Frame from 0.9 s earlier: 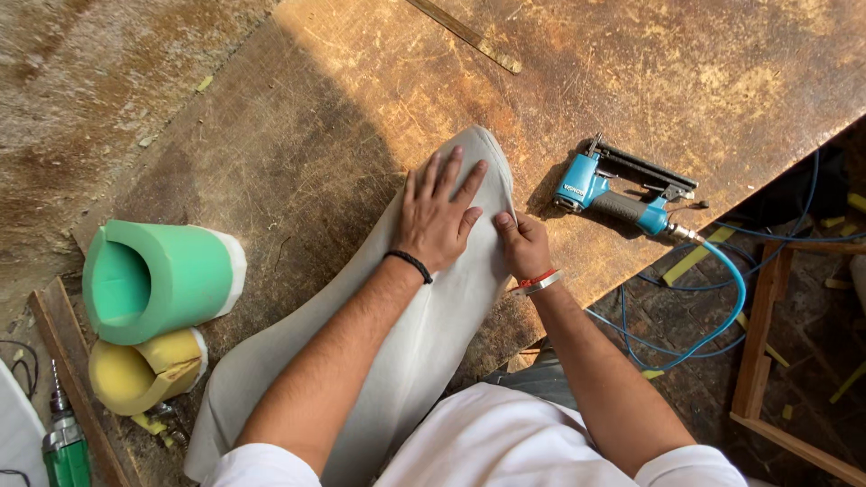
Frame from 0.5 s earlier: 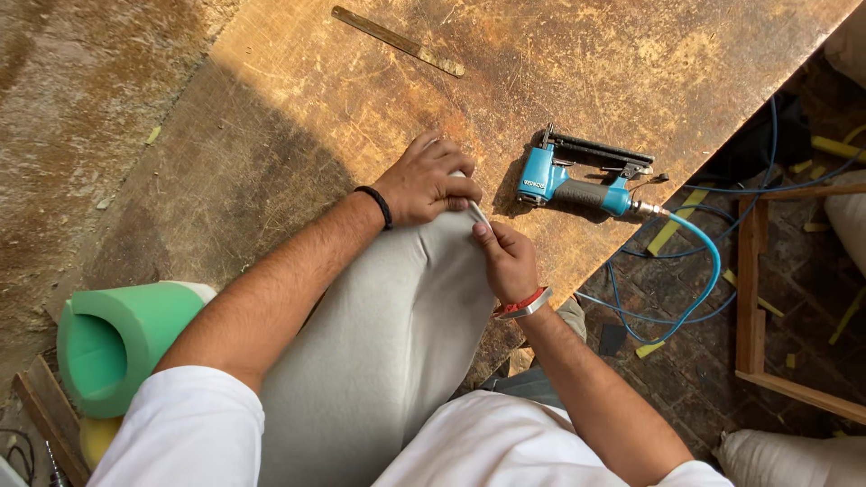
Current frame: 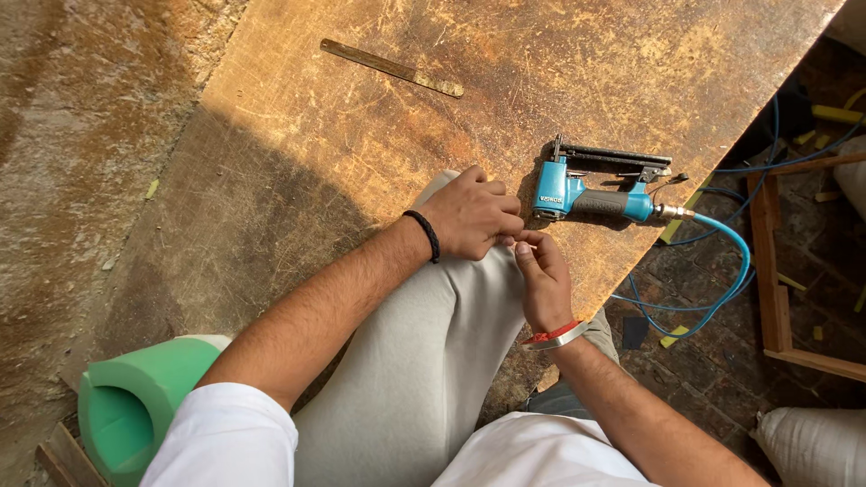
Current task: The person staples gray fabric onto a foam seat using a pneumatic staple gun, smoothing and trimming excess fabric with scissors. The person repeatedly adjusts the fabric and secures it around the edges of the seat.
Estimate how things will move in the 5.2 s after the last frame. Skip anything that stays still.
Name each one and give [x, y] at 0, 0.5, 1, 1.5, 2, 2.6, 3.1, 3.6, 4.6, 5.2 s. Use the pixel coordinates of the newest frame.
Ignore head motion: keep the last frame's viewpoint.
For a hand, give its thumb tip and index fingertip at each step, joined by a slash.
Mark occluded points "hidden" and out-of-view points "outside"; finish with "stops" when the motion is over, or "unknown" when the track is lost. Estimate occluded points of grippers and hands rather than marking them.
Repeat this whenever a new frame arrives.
blue pneumatic staple gun: [599, 187] [599, 187] [599, 187] [589, 170] [539, 272] [524, 267] [547, 222] [583, 188] [583, 188] [549, 205]
gray fabric seat cover: [399, 345] [414, 344] [365, 380] [366, 381] [383, 375] [384, 370] [371, 374] [369, 389] [352, 390] [349, 387]
left hand: [507, 238]/[502, 235] [511, 204]/[500, 155] [483, 222]/[437, 164] [476, 224]/[429, 162] [465, 227]/[432, 162] [455, 211]/[430, 159] [477, 232]/[428, 165] [422, 256]/[388, 218] [441, 247]/[415, 194] [442, 241]/[416, 191]
right hand: [524, 246]/[516, 239] [500, 216]/[501, 212] [485, 185]/[482, 191] [558, 203]/[565, 139] [509, 273]/[515, 255] [503, 273]/[510, 261] [531, 242]/[542, 235] [471, 232]/[471, 232] [512, 223]/[516, 205] [536, 229]/[557, 186]

